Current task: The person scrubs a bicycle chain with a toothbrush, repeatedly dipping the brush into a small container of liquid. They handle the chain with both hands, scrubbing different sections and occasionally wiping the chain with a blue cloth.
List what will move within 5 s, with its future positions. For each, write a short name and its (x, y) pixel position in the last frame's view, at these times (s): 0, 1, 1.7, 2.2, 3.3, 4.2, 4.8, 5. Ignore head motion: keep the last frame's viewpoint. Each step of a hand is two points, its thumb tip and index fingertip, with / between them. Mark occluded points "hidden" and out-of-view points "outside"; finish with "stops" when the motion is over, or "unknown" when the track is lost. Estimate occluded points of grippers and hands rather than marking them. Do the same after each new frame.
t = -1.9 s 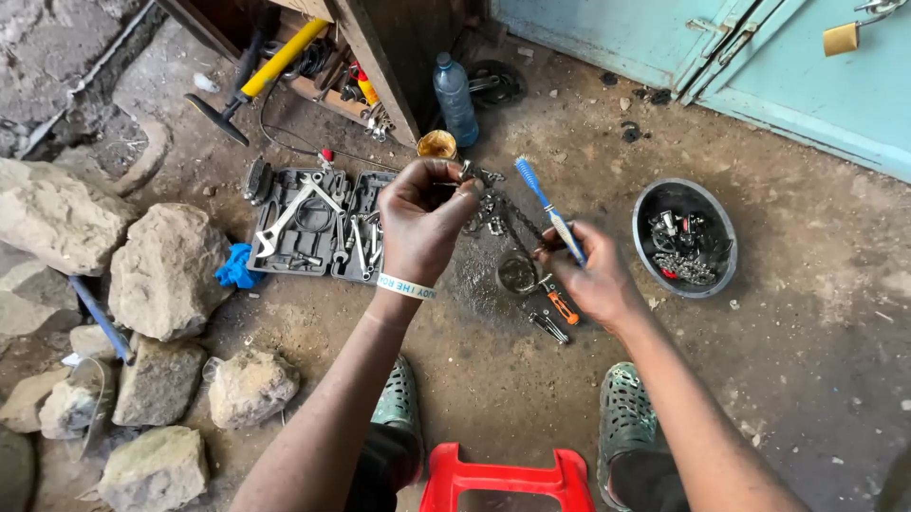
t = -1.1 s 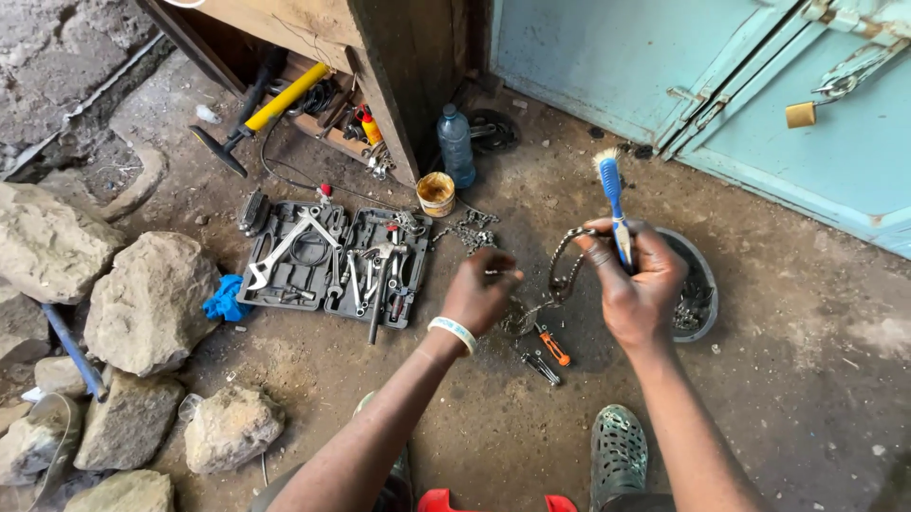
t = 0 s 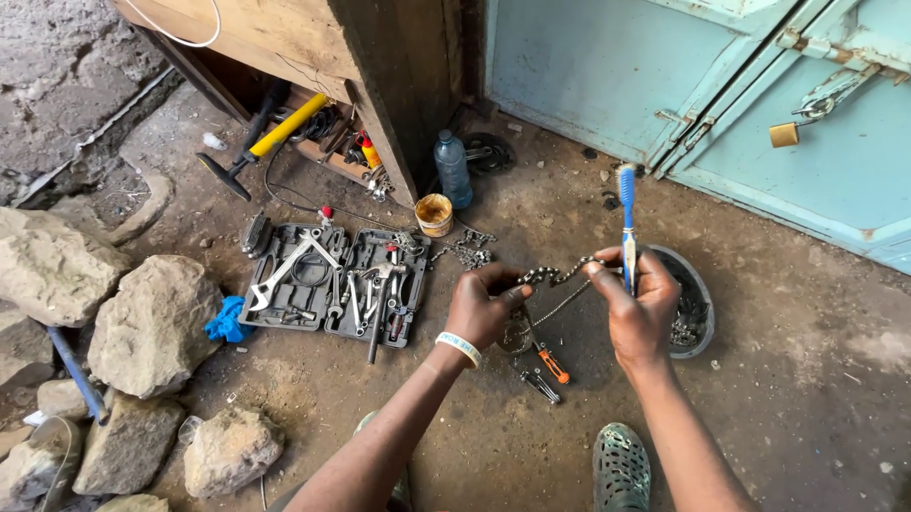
blue and white toothbrush: (628, 230) (539, 282) (621, 230) (571, 237) (554, 240) (558, 244) (528, 261) (554, 245)
bicycle chain: (555, 276) (513, 302) (544, 253) (527, 273) (537, 287) (525, 267) (544, 286) (545, 288)
left hand: (534, 294)/(530, 276) (522, 279)/(520, 266) (443, 242)/(459, 232) (471, 258)/(484, 253) (519, 312)/(530, 297) (498, 251)/(508, 245) (542, 282)/(544, 285) (540, 287)/(541, 288)
right hand: (589, 265)/(600, 255) (526, 329)/(524, 317) (593, 267)/(598, 254) (550, 272)/(555, 259) (543, 269)/(544, 267) (559, 272)/(549, 272) (537, 292)/(530, 287) (565, 269)/(557, 274)

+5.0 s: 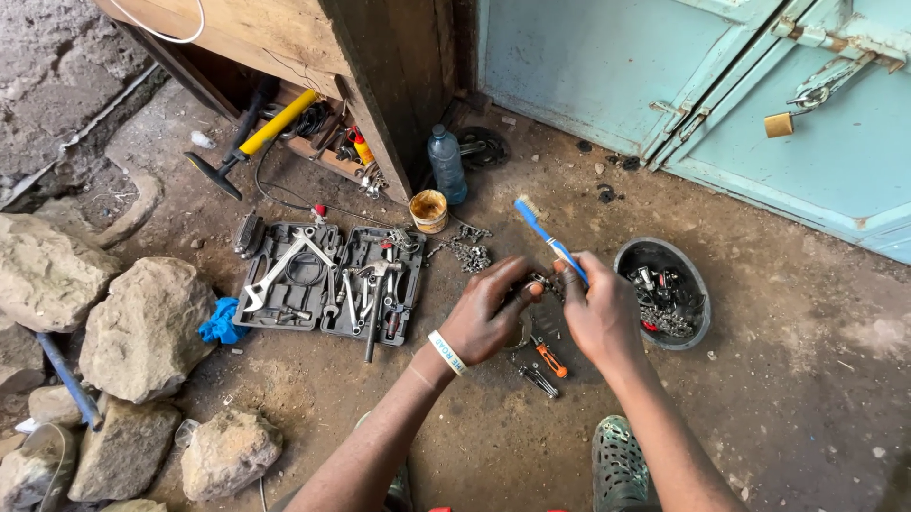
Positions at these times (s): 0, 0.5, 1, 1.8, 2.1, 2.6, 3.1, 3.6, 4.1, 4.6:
blue and white toothbrush: (552, 242) (689, 220) (583, 258) (576, 237) (657, 184) (672, 79) outside outside (724, 247) (597, 255)
bicycle chain: (544, 286) (570, 264) (532, 262) (536, 240) (570, 224) (564, 195) (574, 168) (663, 122) (582, 287) (579, 280)
left hand: (540, 286)/(541, 286) (481, 241)/(494, 245) (489, 227)/(500, 213) (520, 215)/(524, 213) (539, 242)/(544, 244) (547, 255)/(532, 225) (550, 270)/(539, 283) (573, 284)/(578, 278) (547, 244)/(554, 247) (575, 269)/(589, 256)
right hand: (563, 266)/(556, 271) (672, 246)/(644, 246) (583, 286)/(582, 286) (538, 270)/(551, 260) (589, 226)/(604, 216) (581, 148)/(606, 131) (598, 71)/(634, 29) outside (681, 279)/(699, 264) (559, 292)/(574, 275)

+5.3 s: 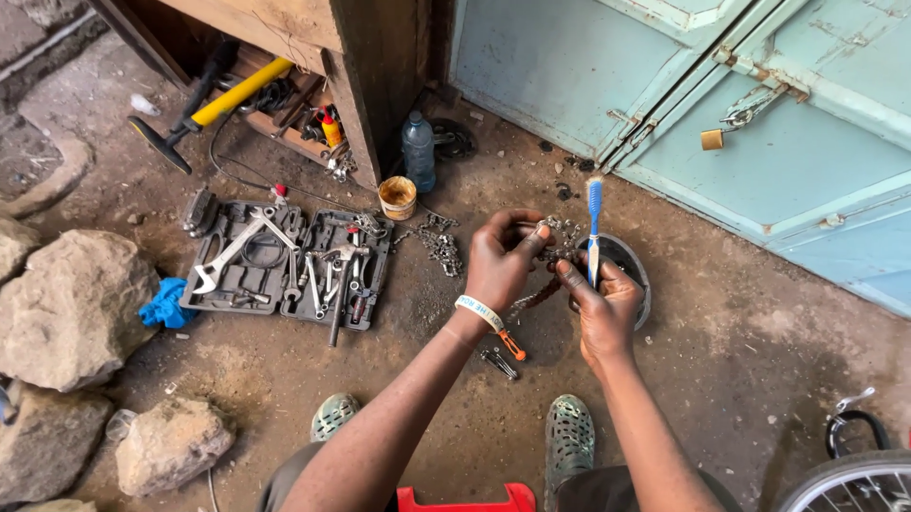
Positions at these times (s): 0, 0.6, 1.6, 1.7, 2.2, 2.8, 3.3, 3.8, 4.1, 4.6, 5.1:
blue and white toothbrush: (594, 236) (662, 235) (679, 283) (679, 284) (684, 293) (691, 297) (681, 286) (687, 289) (687, 290) (689, 286) (692, 280)
bicycle chain: (558, 245) (594, 270) (611, 296) (609, 297) (612, 298) (616, 302) stops
left hand: (550, 230)/(543, 217) (560, 291)/(574, 289) (556, 292)/(563, 303) (555, 290)/(561, 301) (555, 291)/(559, 301) (557, 292)/(565, 305) (560, 299)/(567, 312) (567, 304)/(575, 311) (566, 304)/(575, 310) (560, 307)/(567, 313) (558, 306)/(562, 316)
right hand: (559, 260)/(570, 255) (626, 246)/(623, 252) (653, 289)/(655, 298) (653, 288)/(654, 299) (661, 290)/(680, 313) (665, 290)/(674, 306) (659, 286)/(680, 298) (663, 282)/(672, 298) (665, 282)/(674, 296) (662, 290)/(680, 295) (659, 291)/(672, 310)

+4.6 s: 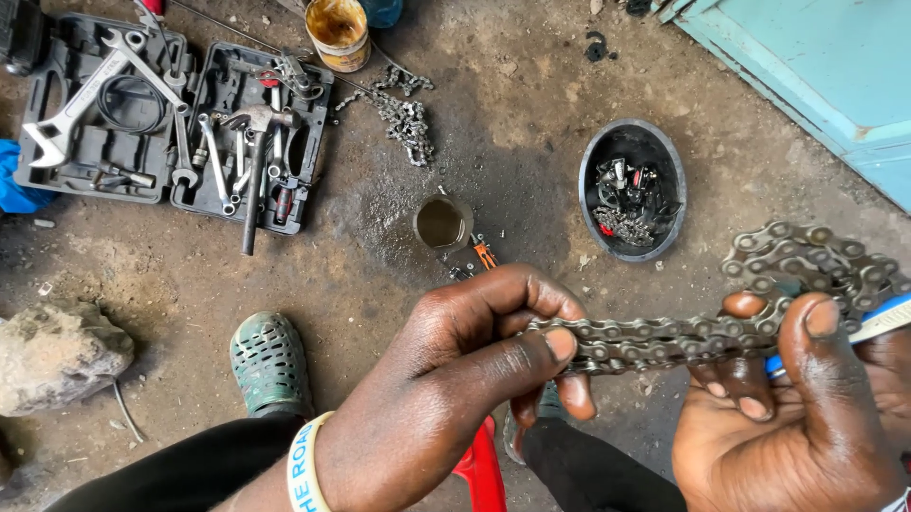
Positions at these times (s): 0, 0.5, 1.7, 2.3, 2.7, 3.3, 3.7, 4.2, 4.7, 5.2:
blue and white toothbrush: (885, 319) (907, 314) (907, 308) (869, 212) (778, 184) (730, 155) (726, 153) (790, 189) (837, 220) (864, 233)
bicycle chain: (705, 336) (698, 342) (700, 337) (673, 303) (703, 310) (621, 208) (576, 210) (598, 254) (617, 292) (632, 302)
left hand: (573, 342)/(585, 347) (567, 338)/(573, 349) (570, 353)/(576, 353) (583, 335)/(570, 344) (614, 313)/(559, 337) (616, 264)/(543, 258) (614, 268)/(530, 238) (629, 270)/(586, 293) (613, 242)/(580, 307) (613, 258)/(616, 309)
right hand: (808, 311)/(844, 327) (806, 320)/(813, 356) (794, 323)/(804, 349) (719, 318)/(701, 289) (717, 311)/(680, 283) (717, 245)/(646, 231) (663, 214)/(616, 209) (701, 241)/(641, 248) (710, 268)/(643, 294) (722, 279)/(648, 311)

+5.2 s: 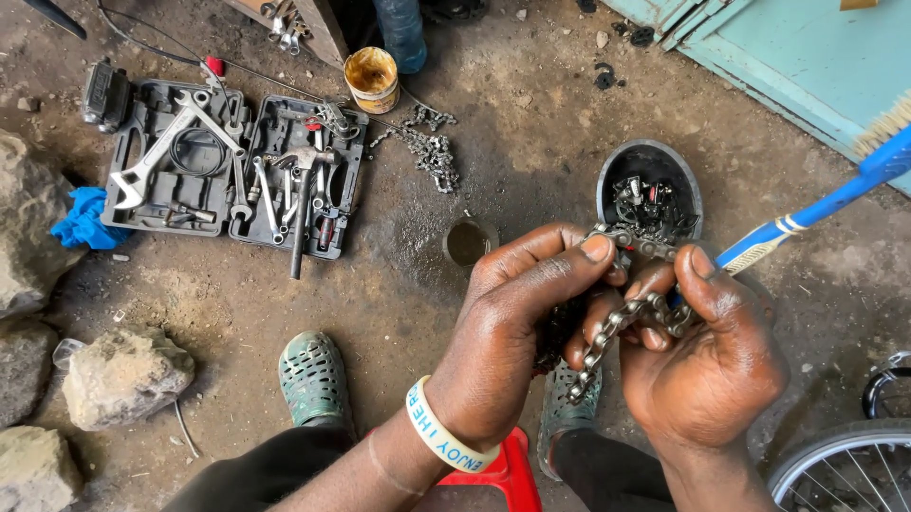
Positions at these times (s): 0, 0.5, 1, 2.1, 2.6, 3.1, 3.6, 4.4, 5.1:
blue and white toothbrush: (797, 220) (813, 229) (719, 103) (762, 162) (881, 99) outside outside outside outside
bicycle chain: (626, 284) (632, 289) (651, 224) (614, 178) (697, 210) (738, 233) (786, 275) (827, 290) (818, 284)
left hand: (606, 248)/(612, 289) (607, 261)/(622, 296) (605, 192)/(630, 264) (576, 142)/(570, 225) (679, 167)/(663, 251) (717, 190)/(700, 251) (760, 232)/(718, 295) (804, 273)/(763, 324) (785, 266)/(811, 302)
right hand: (696, 263)/(643, 294) (707, 264)/(661, 315) (696, 180)/(727, 140) (817, 173)/(788, 156) (721, 204)/(714, 157) (800, 207)/(783, 181) (872, 172)/(821, 163) outside/(838, 140) outside/(822, 145)

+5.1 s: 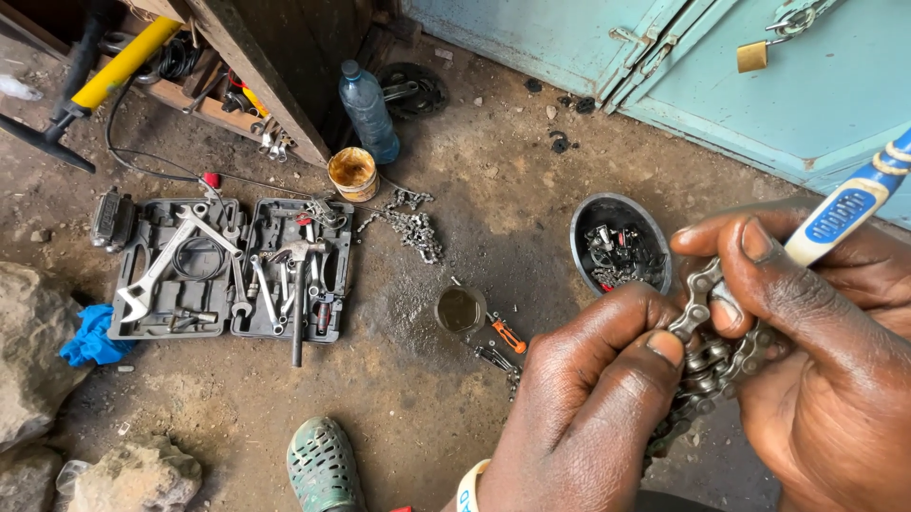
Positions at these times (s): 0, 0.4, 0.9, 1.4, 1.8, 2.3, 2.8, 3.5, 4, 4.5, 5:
blue and white toothbrush: (854, 202) (871, 220) (871, 232) (867, 231) (871, 220) (743, 175) (775, 183) (705, 208) (778, 174) (802, 174) (693, 211)
bicycle chain: (702, 348) (692, 348) (676, 334) (668, 329) (692, 336) (620, 268) (623, 270) (612, 273) (635, 265) (633, 269) (618, 265)
left hand: (672, 340)/(694, 366) (656, 333)/(646, 381) (637, 319)/(626, 370) (629, 309)/(637, 357) (645, 324)/(623, 377) (590, 256)/(588, 298) (607, 278)/(604, 284) (599, 275)/(596, 281) (617, 272)/(611, 267) (631, 278)/(623, 273) (611, 269)/(603, 260)
right hand: (745, 229)/(691, 237) (761, 236)/(703, 248) (770, 236)/(724, 256) (764, 252)/(726, 264) (764, 244)/(732, 255) (654, 275)/(640, 233) (660, 263)/(651, 244) (644, 293)/(636, 259) (668, 267)/(664, 222) (680, 264)/(674, 231) (643, 288)/(626, 241)

